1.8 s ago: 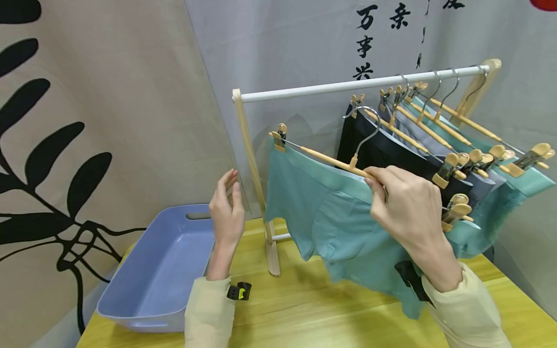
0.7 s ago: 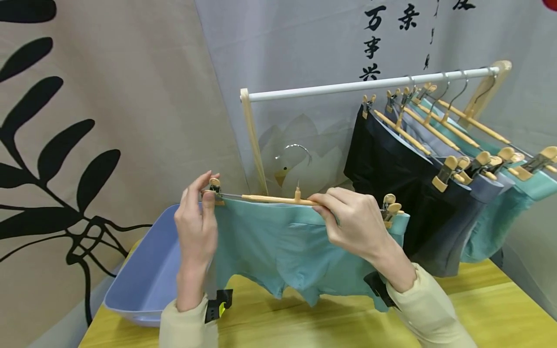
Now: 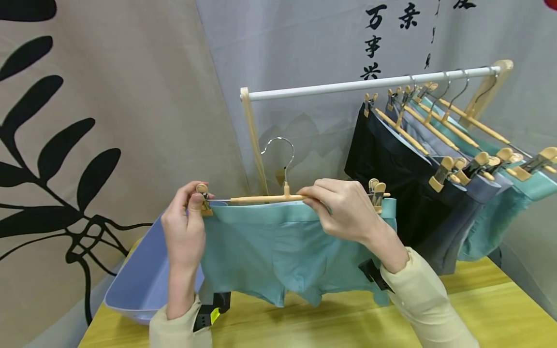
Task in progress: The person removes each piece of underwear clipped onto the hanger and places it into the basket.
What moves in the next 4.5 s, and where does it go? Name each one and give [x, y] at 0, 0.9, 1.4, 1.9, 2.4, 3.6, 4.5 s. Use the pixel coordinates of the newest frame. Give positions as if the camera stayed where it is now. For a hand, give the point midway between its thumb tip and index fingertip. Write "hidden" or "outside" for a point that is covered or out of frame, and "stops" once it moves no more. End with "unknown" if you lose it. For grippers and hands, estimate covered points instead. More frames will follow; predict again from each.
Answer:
teal boxer briefs: [292, 249] [295, 247] [298, 247] [298, 248] [298, 249] [349, 266] [348, 276]
wooden clip hanger: [286, 197] [288, 196] [290, 197] [290, 197] [290, 198] [285, 201] [282, 211]
left hand: [200, 186] [202, 194] [206, 194] [204, 196] [204, 198] [222, 191] [264, 212]
right hand: [298, 199] [299, 196] [301, 198] [301, 197] [301, 199] [295, 200] [296, 210]

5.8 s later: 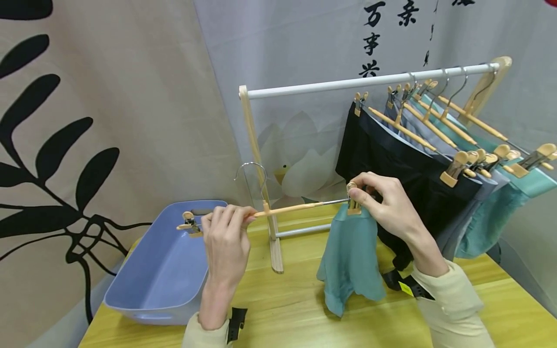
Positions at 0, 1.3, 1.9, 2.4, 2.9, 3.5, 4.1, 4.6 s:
teal boxer briefs: [351, 259] [348, 260] [349, 260] [348, 260] [347, 260] [348, 260] [345, 300] [345, 300]
wooden clip hanger: [267, 212] [266, 213] [268, 213] [266, 212] [267, 213] [267, 213] [270, 215] [287, 218]
left hand: [249, 212] [249, 215] [250, 214] [249, 214] [249, 213] [250, 213] [253, 216] [271, 218]
right hand: [342, 192] [340, 195] [342, 194] [340, 193] [339, 194] [340, 194] [341, 191] [299, 217]

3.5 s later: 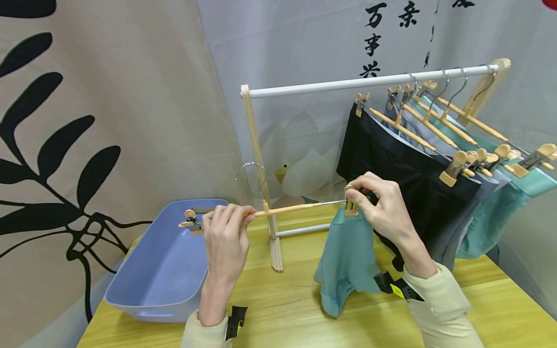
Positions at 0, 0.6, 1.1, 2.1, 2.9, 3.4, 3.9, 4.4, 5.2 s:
teal boxer briefs: [348, 259] [346, 300] [346, 300] [353, 302] [332, 286] [271, 257] [196, 236] [189, 258] [177, 274]
wooden clip hanger: [267, 211] [271, 213] [287, 216] [299, 216] [309, 212] [314, 210] stops
left hand: [250, 211] [253, 215] [271, 216] [361, 304] [327, 276] [263, 242] [181, 218] [167, 231] [197, 225]
right hand: [341, 193] [342, 190] [299, 215] [310, 217] [320, 213] [325, 212] stops

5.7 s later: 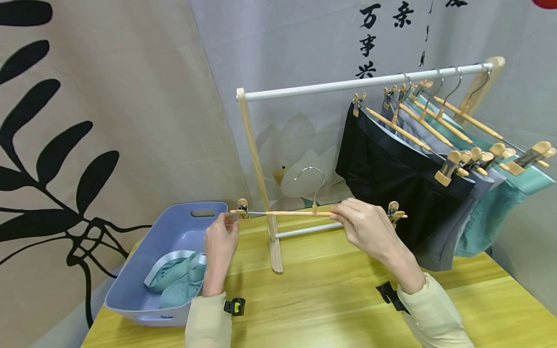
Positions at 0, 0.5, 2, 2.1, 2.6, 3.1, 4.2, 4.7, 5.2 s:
wooden clip hanger: [314, 213] [313, 212] [340, 162] [337, 156] [314, 127] [289, 128] [273, 141] stops
left hand: [230, 219] [259, 198] stops
right hand: [325, 216] [324, 215] [353, 166] [350, 160] [330, 135] [305, 135] [282, 144] [260, 173] [275, 194]

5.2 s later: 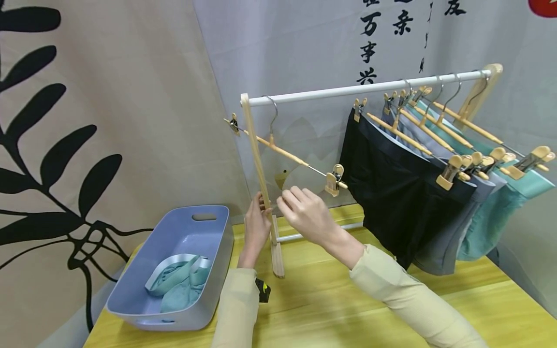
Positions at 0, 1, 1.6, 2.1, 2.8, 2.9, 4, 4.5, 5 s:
black boxer briefs: [397, 193] [397, 193] [375, 189] [372, 189] [367, 195] [364, 197] [344, 235] [335, 250] [332, 258]
wooden clip hanger: [395, 130] [395, 130] [391, 129] [394, 128] [385, 135] [382, 140] [356, 180] [346, 198] [337, 209]
left hand: [262, 200] [260, 200] [261, 199] [261, 200] [261, 200] [261, 200] [260, 201] [260, 201] [244, 195]
right hand: [278, 198] [374, 127] [397, 138] [402, 137] [392, 138] [386, 142] [359, 182] [349, 201] [338, 212]

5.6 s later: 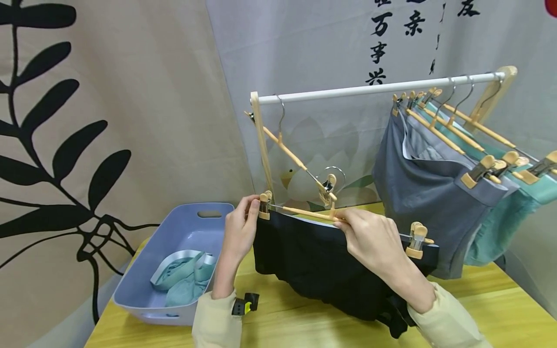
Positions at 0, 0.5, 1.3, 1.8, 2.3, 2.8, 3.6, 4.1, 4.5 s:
black boxer briefs: [331, 266] [325, 269] [319, 269] [316, 271] [314, 271] [313, 271] [313, 271] [314, 271] [332, 293]
wooden clip hanger: [332, 217] [324, 222] [316, 223] [315, 226] stops
left hand: [255, 198] [252, 203] [248, 213] [246, 217] [243, 218] stops
right hand: [332, 221] [323, 224] [314, 225] [313, 227] [311, 227] stops

